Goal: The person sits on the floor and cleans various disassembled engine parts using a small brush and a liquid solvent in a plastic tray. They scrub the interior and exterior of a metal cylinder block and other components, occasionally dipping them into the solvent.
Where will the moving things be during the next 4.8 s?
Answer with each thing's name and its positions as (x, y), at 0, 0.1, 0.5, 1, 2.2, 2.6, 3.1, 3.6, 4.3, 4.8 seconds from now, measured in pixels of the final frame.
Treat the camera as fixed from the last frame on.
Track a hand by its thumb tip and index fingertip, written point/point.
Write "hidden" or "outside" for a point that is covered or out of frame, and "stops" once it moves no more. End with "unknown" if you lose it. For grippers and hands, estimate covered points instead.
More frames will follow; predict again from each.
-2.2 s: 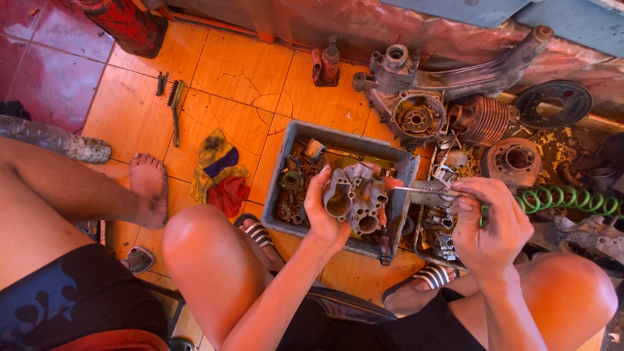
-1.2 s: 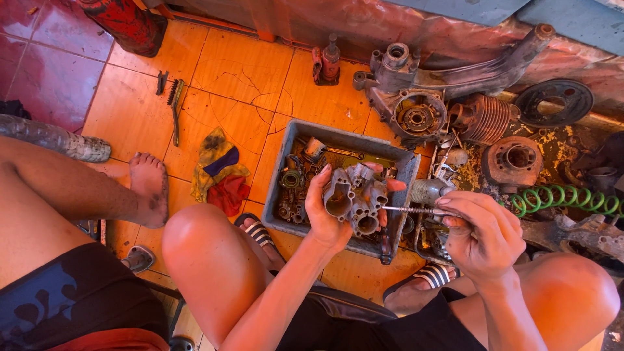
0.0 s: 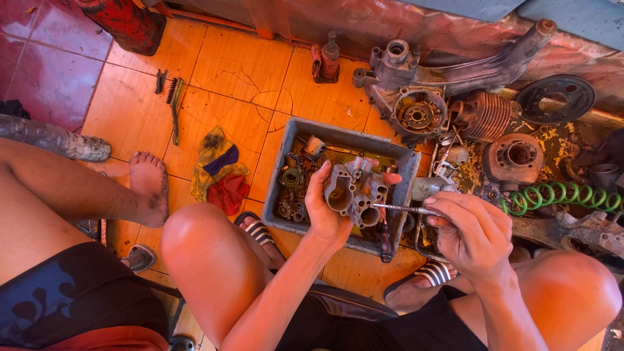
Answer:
thin metal screwdriver: (417, 210) (417, 210) (418, 213) (406, 206) (399, 196) (409, 196) (392, 196) (387, 195) (401, 211) (395, 207)
left hand: (327, 162)/(379, 167) (327, 162)/(379, 167) (327, 166)/(350, 167) (334, 167)/(359, 156) (333, 162)/(355, 153) (329, 161)/(351, 153) (335, 165)/(354, 162) (356, 179)/(363, 171) (343, 165)/(351, 158) (340, 169)/(355, 162)
right hand: (432, 211)/(432, 205) (430, 212)/(430, 205) (425, 220)/(429, 209) (403, 204)/(410, 211) (397, 197)/(412, 215) (406, 199)/(402, 184) (395, 198)/(397, 206) (385, 186)/(392, 224) (398, 215)/(403, 211) (397, 208)/(402, 224)

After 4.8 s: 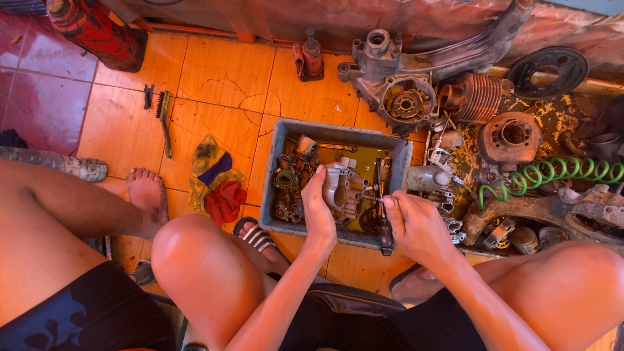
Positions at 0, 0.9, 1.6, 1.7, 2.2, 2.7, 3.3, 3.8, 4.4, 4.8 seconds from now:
grey metal carburetor body: (343, 189) (346, 192) (352, 197) (353, 197) (348, 192) (340, 193) (338, 194) (339, 193) (342, 195) (346, 198)
thin metal screwdriver: (385, 201) (392, 212) (400, 222) (402, 222) (389, 205) (382, 201) (380, 201) (381, 202) (382, 205) (386, 215)
left hand: (325, 168)/(341, 159) (322, 169)/(338, 165) (336, 167)/(345, 167) (338, 167)/(346, 168) (323, 165)/(340, 171) (315, 166)/(347, 174) (314, 172)/(321, 163) (310, 175)/(319, 167) (315, 171)/(333, 167) (320, 175)/(336, 175)
right hand: (387, 202)/(394, 218) (375, 215)/(379, 194) (393, 224)/(380, 231) (389, 221)/(378, 229) (392, 203)/(386, 197) (386, 199)/(389, 193) (378, 202)/(386, 201) (375, 203)/(392, 210) (376, 202)/(400, 222) (376, 209)/(403, 234)

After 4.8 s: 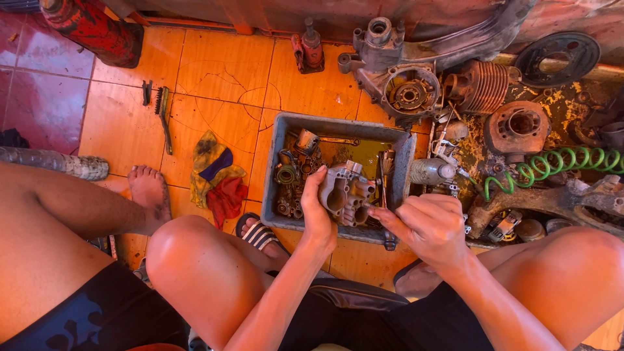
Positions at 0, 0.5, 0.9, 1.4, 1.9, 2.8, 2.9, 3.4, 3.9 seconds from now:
grey metal carburetor body: (347, 193) (360, 202) (356, 196) (348, 188) (339, 190) (339, 192) (350, 198) (369, 205) (349, 190)
thin metal screwdriver: (388, 212) (395, 239) (417, 229) (392, 203) (384, 198) (386, 193) (389, 196) stops
left hand: (321, 171)/(337, 170) (342, 173)/(371, 172) (332, 167)/(378, 176) (320, 167)/(343, 164) (299, 171)/(337, 159) (365, 197)/(336, 161) (377, 202)/(341, 161) (398, 222)/(374, 178) (337, 172)/(326, 172)
right hand: (377, 206)/(406, 231) (372, 250)/(400, 244) (393, 243)/(387, 229) (406, 207)/(398, 201) (391, 199)/(393, 200) (391, 176)/(402, 220) (386, 179)/(399, 216) (377, 179)/(383, 208) (398, 185)/(406, 223)

